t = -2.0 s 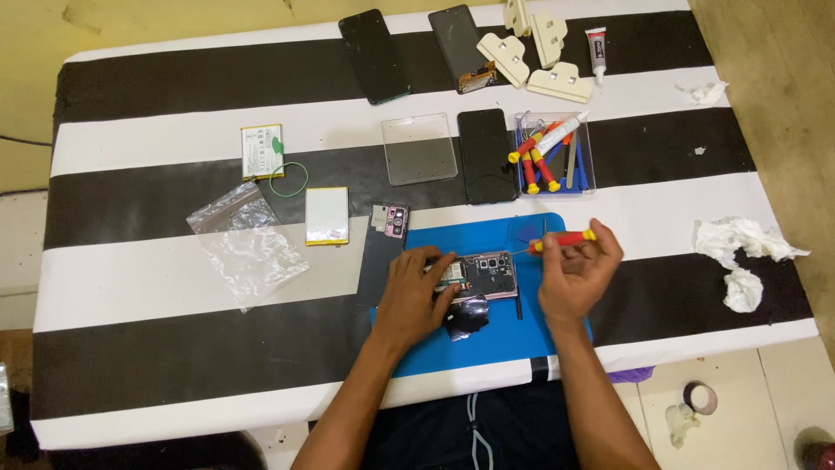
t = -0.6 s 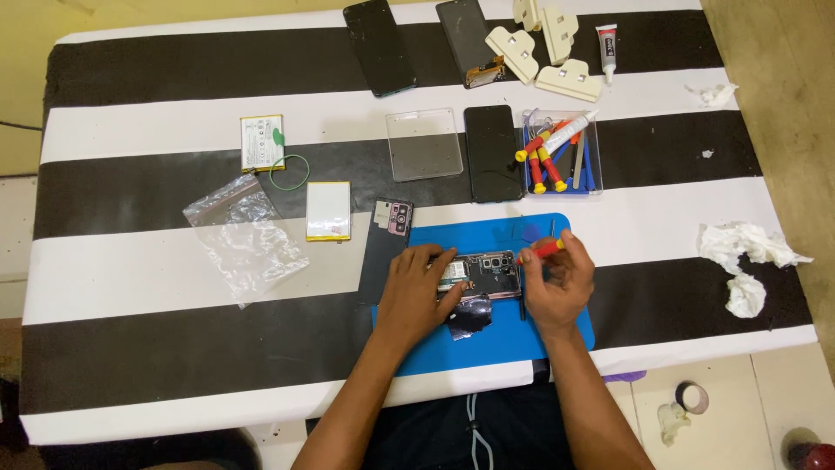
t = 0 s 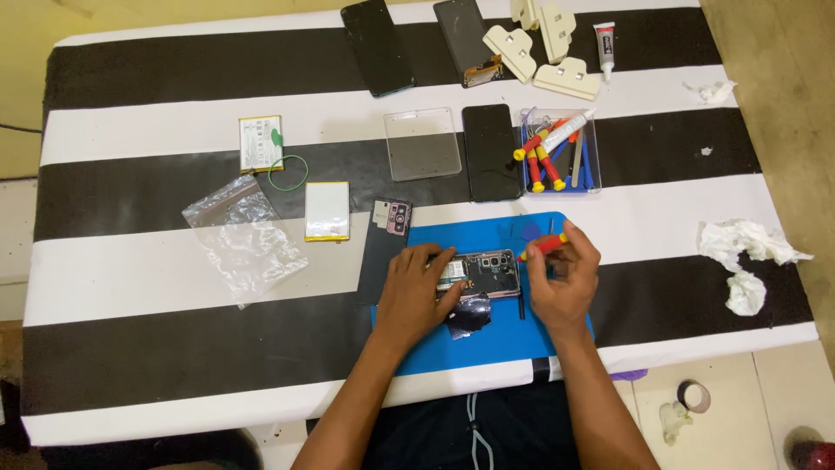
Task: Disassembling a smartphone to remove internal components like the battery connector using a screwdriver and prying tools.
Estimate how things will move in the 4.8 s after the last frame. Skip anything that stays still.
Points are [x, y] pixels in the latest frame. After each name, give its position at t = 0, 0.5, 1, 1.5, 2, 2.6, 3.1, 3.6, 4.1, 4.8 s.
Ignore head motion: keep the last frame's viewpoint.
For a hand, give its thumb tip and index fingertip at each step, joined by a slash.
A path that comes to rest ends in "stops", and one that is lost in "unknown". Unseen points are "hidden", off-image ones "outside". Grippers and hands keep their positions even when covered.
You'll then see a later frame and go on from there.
red and yellow precision screwdriver: [544, 245] [560, 256] [574, 257] [561, 256] [561, 256] [559, 256] [559, 257] [561, 254] stops
right hand: [535, 249]/[570, 223] [553, 255]/[597, 239] [567, 252]/[611, 240] [556, 252]/[597, 236] [557, 252]/[599, 237] [554, 255]/[595, 239] [555, 254]/[597, 238] [554, 250]/[599, 236] stops

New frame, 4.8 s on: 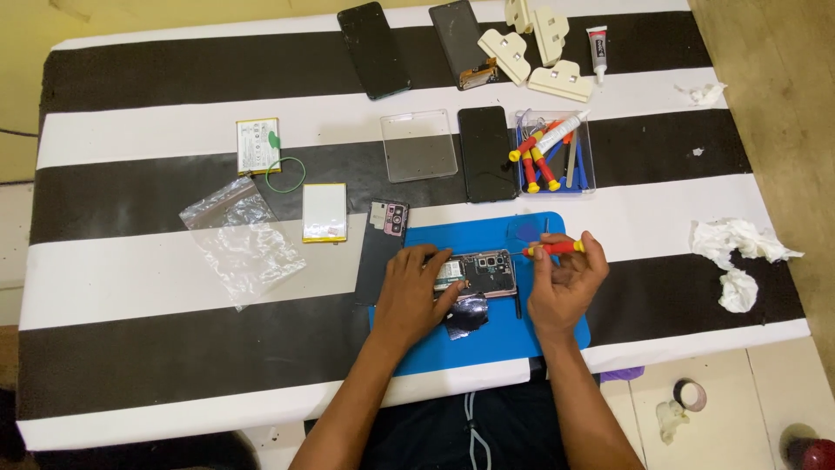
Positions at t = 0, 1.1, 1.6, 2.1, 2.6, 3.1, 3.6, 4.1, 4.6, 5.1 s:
red and yellow precision screwdriver: [552, 248] [516, 252] [512, 267] [514, 267] [495, 273] [485, 276] [490, 278] [476, 278] [473, 270] [488, 264]
left hand: [461, 282]/[448, 253] [465, 295]/[451, 253] [464, 295]/[449, 253] [466, 310]/[452, 250] [452, 305]/[448, 247] [453, 305]/[449, 247] [453, 304]/[450, 246] [448, 309]/[451, 247] [446, 300]/[451, 245] [446, 296]/[451, 244]
right hand: [544, 249]/[589, 233] [508, 256]/[543, 231] [503, 272]/[539, 246] [505, 269]/[542, 244] [488, 279]/[519, 252] [477, 285]/[503, 260] [480, 282]/[515, 260] [467, 285]/[484, 261] [464, 277]/[484, 250] [480, 268]/[510, 241]

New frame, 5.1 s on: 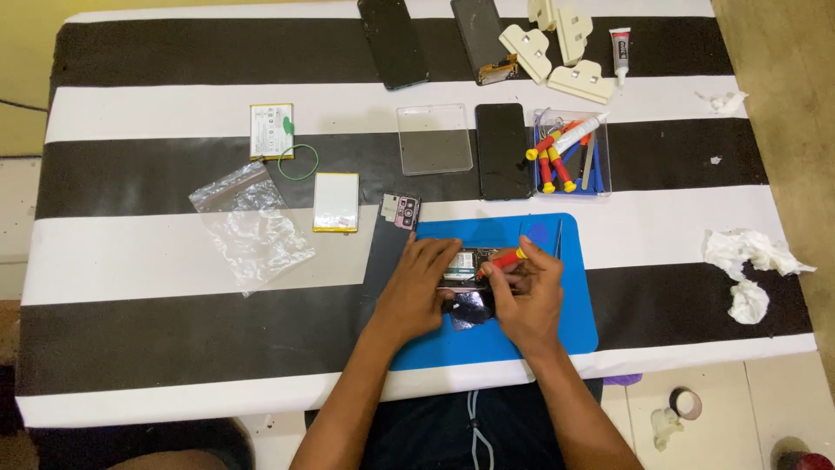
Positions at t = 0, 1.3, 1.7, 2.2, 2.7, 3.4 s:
red and yellow precision screwdriver: [501, 262] [487, 268] [480, 271] [478, 272] [464, 274] [480, 270]
right hand: [492, 267]/[524, 240] [485, 266]/[492, 247] [475, 269]/[478, 251] [467, 272]/[473, 257] [457, 272]/[450, 254] [483, 269]/[478, 257]

